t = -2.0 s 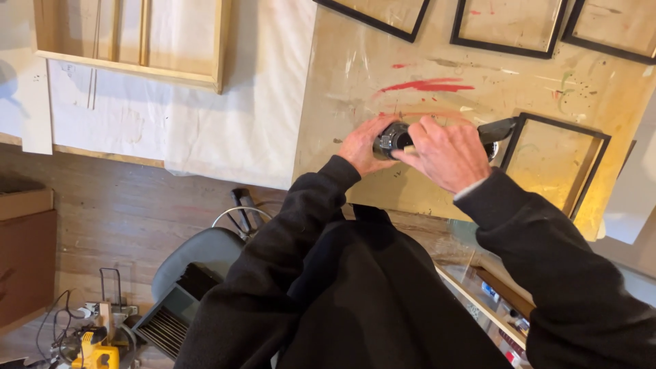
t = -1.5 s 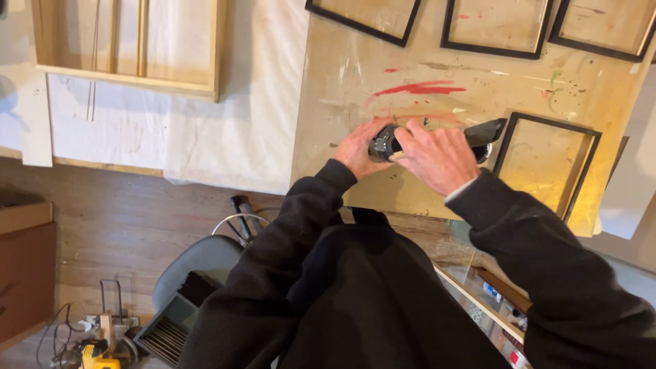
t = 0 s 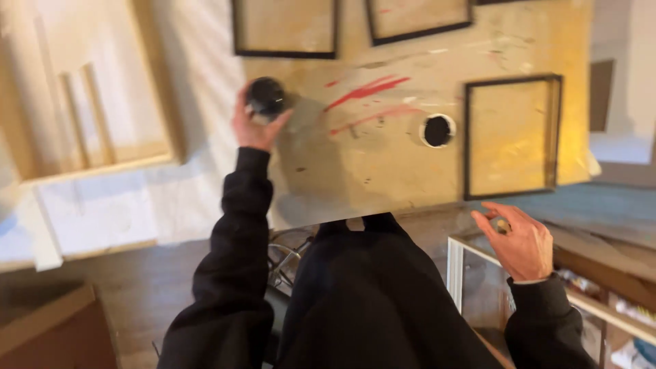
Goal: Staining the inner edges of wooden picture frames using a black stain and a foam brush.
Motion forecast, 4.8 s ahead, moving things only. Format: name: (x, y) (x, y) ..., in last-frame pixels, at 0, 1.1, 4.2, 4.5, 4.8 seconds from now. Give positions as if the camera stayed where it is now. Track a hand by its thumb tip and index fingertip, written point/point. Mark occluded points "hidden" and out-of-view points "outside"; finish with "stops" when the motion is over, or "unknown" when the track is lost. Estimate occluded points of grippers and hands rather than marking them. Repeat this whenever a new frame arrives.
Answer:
black stain bottle: (264, 99) (326, 61) stops
foam brush with wooden handle: (501, 224) (623, 88) (441, 198) (535, 200) (646, 149)
black wooden picture frame: hidden hidden outside (274, 335) (418, 259)
left hand: (289, 112)/(253, 81) (462, 190)/(453, 177) outside outside (390, 336)/(372, 337)
right hand: (476, 215)/(487, 204) (576, 81)/(584, 46) (464, 215)/(451, 192) (527, 201)/(521, 193) (644, 144)/(635, 143)

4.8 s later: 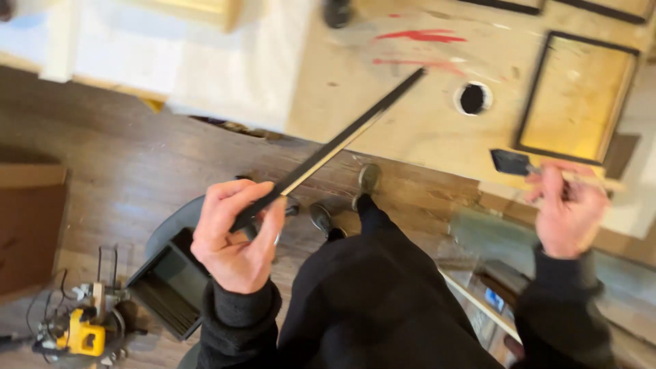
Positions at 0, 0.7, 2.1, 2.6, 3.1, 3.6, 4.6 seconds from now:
foam brush with wooden handle: (548, 171) (524, 78) (522, 87) (530, 101) (477, 106) (410, 117) (406, 110)
black wooden picture frame: (328, 147) (427, 69) (416, 78) (412, 80) (411, 85) stops
left hand: (285, 202)/(269, 186) (397, 130)/(389, 122) (393, 137)/(386, 112) (384, 140)/(379, 115) (383, 139)/(380, 120) stops
right hand: (547, 165)/(543, 166) (523, 74)/(524, 76) (523, 83)/(524, 86) (531, 94)/(530, 98) (473, 105)/(471, 108) (402, 118)/(403, 115) (404, 111)/(403, 111)

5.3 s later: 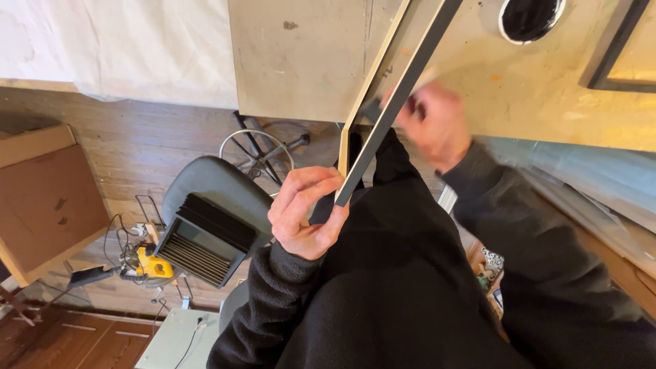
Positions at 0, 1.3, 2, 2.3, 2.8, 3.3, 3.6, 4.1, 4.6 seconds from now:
foam brush with wooden handle: (395, 98) outside (457, 36) (440, 17) (430, 31) (429, 31) (392, 110) (384, 143) (517, 76)
black wooden picture frame: (387, 92) (393, 77) (399, 73) (398, 76) (399, 77) (394, 81) (389, 81) (396, 79) (430, 73)
left hand: (343, 190)/(334, 177) (343, 193)/(335, 174) (346, 194)/(337, 174) (343, 195)/(338, 172) (344, 194)/(337, 171) (341, 191)/(337, 170) (338, 185)/(334, 167) (338, 178)/(340, 166) (388, 140)/(407, 100)
right hand: (390, 103)/(394, 97) (448, 13)/(453, 17) (449, 35)/(460, 25) (444, 27)/(441, 9) (429, 35)/(432, 24) (431, 43)/(423, 25) (408, 104)/(399, 97) (401, 143)/(385, 135) (507, 75)/(511, 67)

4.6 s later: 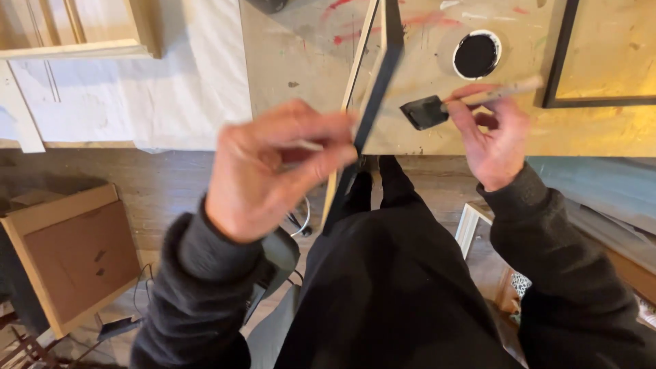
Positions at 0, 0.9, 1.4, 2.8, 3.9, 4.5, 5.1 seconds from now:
foam brush with wooden handle: (463, 101) (386, 119) (384, 126) (421, 55) (393, 49) (382, 96) (419, 99)
black wooden picture frame: (364, 103) (352, 121) (351, 116) (353, 93) stops
left hand: (343, 150)/(351, 121) (351, 90)/(362, 58) (360, 94)/(364, 54) (363, 85)/(365, 40) (363, 87)/(366, 43) (364, 86)/(366, 42) (364, 81)/(367, 36)
right hand: (455, 102)/(458, 95) (376, 127)/(382, 117) (382, 125)/(391, 120) (406, 67)/(420, 69) (393, 83)/(383, 67) (396, 117)/(383, 109) (395, 117)/(381, 96)

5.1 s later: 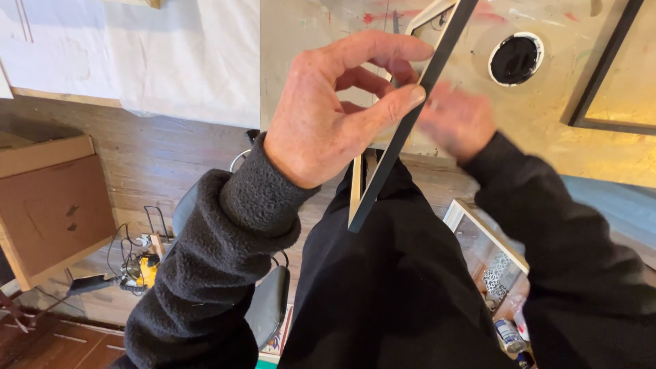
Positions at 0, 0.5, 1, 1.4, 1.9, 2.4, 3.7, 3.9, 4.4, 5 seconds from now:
foam brush with wooden handle: (446, 106) (489, 117) (566, 15) (556, 33) (546, 80) (540, 111) (400, 131) (393, 146) (402, 125) (418, 92)
black wooden picture frame: (400, 108) (394, 104) (399, 108) (397, 114) (407, 111) (389, 128) (380, 129) (382, 124) (382, 117) (384, 113)
left hand: (414, 96)/(426, 46) (411, 91)/(421, 44) (414, 98)/(420, 61) (338, 174)/(343, 161) (353, 182)/(358, 173) (360, 180)/(373, 152) (370, 155)/(377, 134) (369, 154)/(376, 133) (366, 154)/(373, 132) (365, 158)/(374, 138)
right hand: (415, 120)/(404, 96) (470, 137)/(470, 133) (485, 23)/outside (481, 34)/outside (524, 30)/outside (537, 108)/(537, 108) (389, 136)/(398, 134) (379, 155)/(389, 149) (390, 133)/(400, 129) (404, 100)/(418, 103)

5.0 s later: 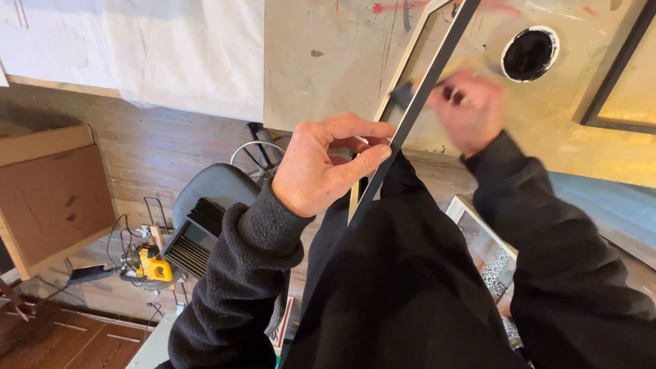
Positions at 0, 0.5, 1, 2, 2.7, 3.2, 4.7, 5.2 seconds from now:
foam brush with wooden handle: (430, 88) (472, 35) (431, 65) (422, 74) (423, 90) (420, 92) hidden hidden
left hand: (381, 153)/(390, 133) (378, 155)/(387, 134) (383, 155)/(392, 133) (378, 152)/(388, 131) (377, 154)/(386, 133) (378, 155)/(388, 135) (364, 160)/(369, 139) (349, 199)/(353, 190)
right hand: (416, 96)/(430, 100) (459, 47)/(465, 49) (438, 78)/(434, 61) (430, 87)/(425, 81) (430, 107)/(420, 97) (429, 114)/(417, 98) unknown

